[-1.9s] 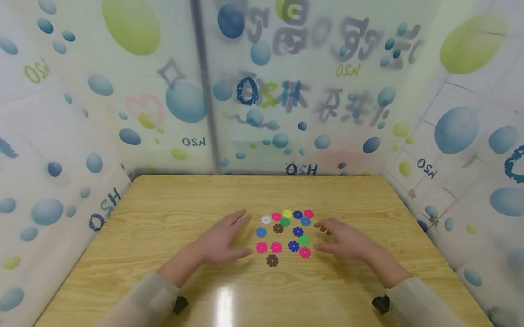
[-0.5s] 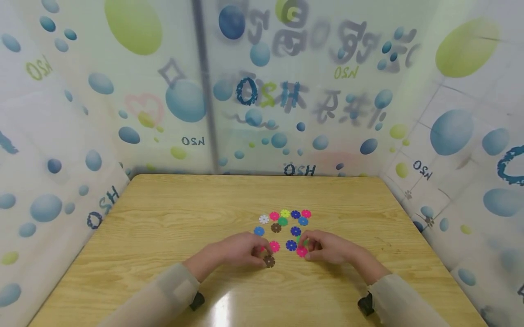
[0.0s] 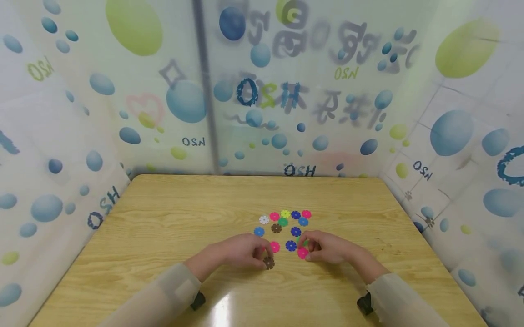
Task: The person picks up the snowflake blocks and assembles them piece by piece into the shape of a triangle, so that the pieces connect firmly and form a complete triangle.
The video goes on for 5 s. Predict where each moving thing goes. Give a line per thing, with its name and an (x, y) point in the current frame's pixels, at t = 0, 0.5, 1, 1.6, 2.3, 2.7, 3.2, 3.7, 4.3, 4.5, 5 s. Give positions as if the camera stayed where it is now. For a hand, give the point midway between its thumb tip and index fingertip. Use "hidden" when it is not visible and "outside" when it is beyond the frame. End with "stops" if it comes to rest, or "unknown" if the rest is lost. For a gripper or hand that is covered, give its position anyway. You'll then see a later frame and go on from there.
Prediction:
brown snowflake block: (269, 263) (268, 265) (266, 265) (268, 236) (275, 227) (275, 226) (275, 228) (275, 231) stops
pink snowflake block: (303, 253) (305, 254) (311, 255) (307, 229) (292, 223) (288, 225) (286, 226) (285, 230) (283, 228) (282, 228) (281, 232)
left hand: (263, 265) (263, 266) (261, 264) (264, 233) (270, 228) (269, 225) (269, 228) (269, 230) (269, 230) (269, 230) (275, 234)
right hand: (298, 253) (299, 253) (304, 254) (303, 230) (288, 225) (285, 227) (285, 228) (286, 233) stops

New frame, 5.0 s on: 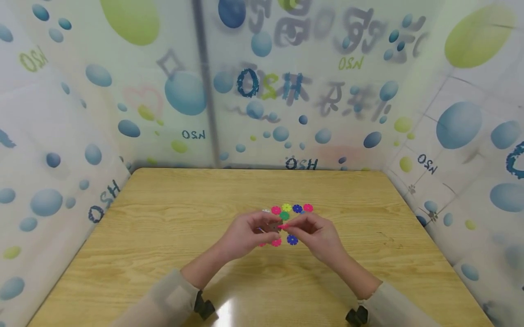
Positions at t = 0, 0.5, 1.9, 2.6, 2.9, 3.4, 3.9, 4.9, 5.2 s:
light green snowflake block: (303, 236) (303, 236) (303, 236) (305, 236) (307, 236) (302, 227) (290, 222) (287, 225) (285, 229)
right hand: (283, 228) (280, 232) (300, 234) (300, 236) (301, 235) (300, 224) (291, 220) (286, 221) (284, 224)

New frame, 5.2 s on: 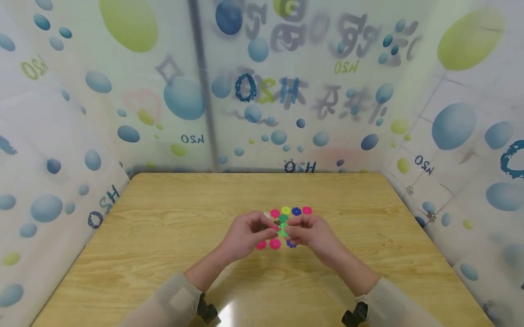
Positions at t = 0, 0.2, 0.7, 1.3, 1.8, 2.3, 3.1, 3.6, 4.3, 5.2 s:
dark blue snowflake block: (292, 243) (292, 243) (292, 243) (292, 243) (292, 243) (291, 242) (293, 242) (294, 239) (289, 228) (286, 230)
right hand: (282, 226) (281, 227) (279, 228) (285, 223) (289, 236) (287, 240) (289, 242) (290, 238) (288, 230) (284, 232)

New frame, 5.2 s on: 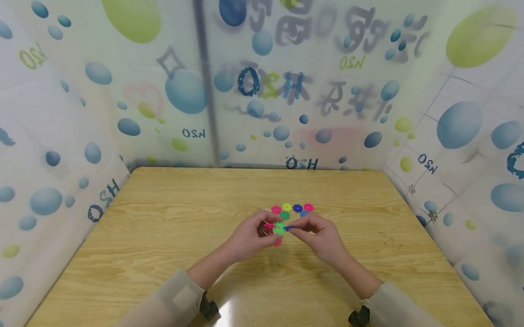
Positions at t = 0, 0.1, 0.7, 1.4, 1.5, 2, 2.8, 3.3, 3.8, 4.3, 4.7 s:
right hand: (286, 229) (286, 230) (284, 232) (289, 229) (292, 227) (295, 225) (294, 226) (295, 225) (298, 229) (297, 227) (293, 229)

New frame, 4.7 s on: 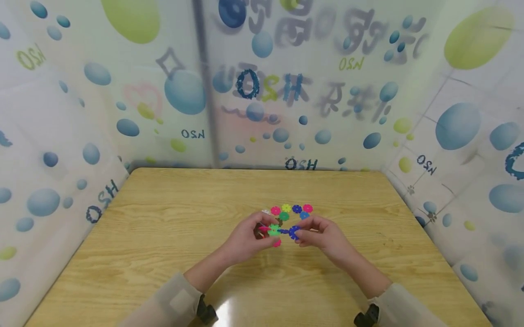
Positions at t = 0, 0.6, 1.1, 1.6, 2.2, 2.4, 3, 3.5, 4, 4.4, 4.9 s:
brown snowflake block: (258, 232) (258, 232) (258, 232) (259, 217) (265, 207) (265, 208) (269, 212) (269, 213) (272, 214) (276, 217) (278, 220)
pink snowflake block: (264, 229) (263, 229) (263, 229) (267, 220) (270, 216) (270, 216) (271, 221) (272, 222) (275, 222) hidden hidden
light green snowflake block: (274, 231) (273, 231) (273, 231) (276, 225) (275, 225) (275, 226) (274, 231) (276, 233) (278, 235) (279, 236) (280, 240)
dark blue snowflake block: (284, 232) (282, 232) (281, 233) (283, 229) (279, 233) (278, 234) (276, 239) (277, 241) (279, 243) (280, 245) (279, 249)
dark blue snowflake block: (294, 233) (292, 234) (291, 234) (290, 234) (284, 238) (283, 240) (277, 247) (278, 248) (279, 250) (280, 253) (280, 257)
light blue snowflake block: (305, 215) (305, 215) (305, 215) (305, 215) (305, 215) (305, 215) (305, 215) (305, 215) (308, 220) (308, 222) (309, 225)
left hand: (274, 233) (273, 234) (273, 232) (263, 213) (266, 208) (266, 209) (269, 215) (270, 217) (273, 218) (276, 220) (277, 222)
right hand: (292, 230) (290, 232) (289, 232) (288, 234) (282, 239) (282, 241) (291, 237) (302, 221) (302, 222) (303, 222) (304, 226)

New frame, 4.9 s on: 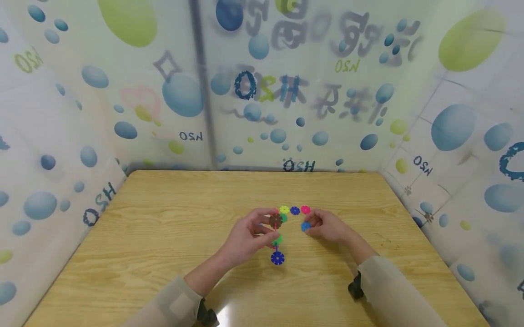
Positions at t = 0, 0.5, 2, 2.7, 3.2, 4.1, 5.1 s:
brown snowflake block: (275, 221) (274, 221) (276, 221) (276, 227) (276, 230) (275, 232) (270, 230)
dark blue snowflake block: (278, 258) (275, 257) (275, 255) (278, 241) (278, 241) (276, 242) (269, 250)
light blue snowflake block: (306, 226) (298, 230) (287, 222) (286, 227) (285, 230) (283, 232) (279, 231)
left hand: (274, 223) (273, 224) (273, 223) (272, 228) (273, 232) (272, 235) (269, 232)
right hand: (301, 227) (293, 229) (285, 223) (283, 224) (284, 228) (282, 229) (302, 210)

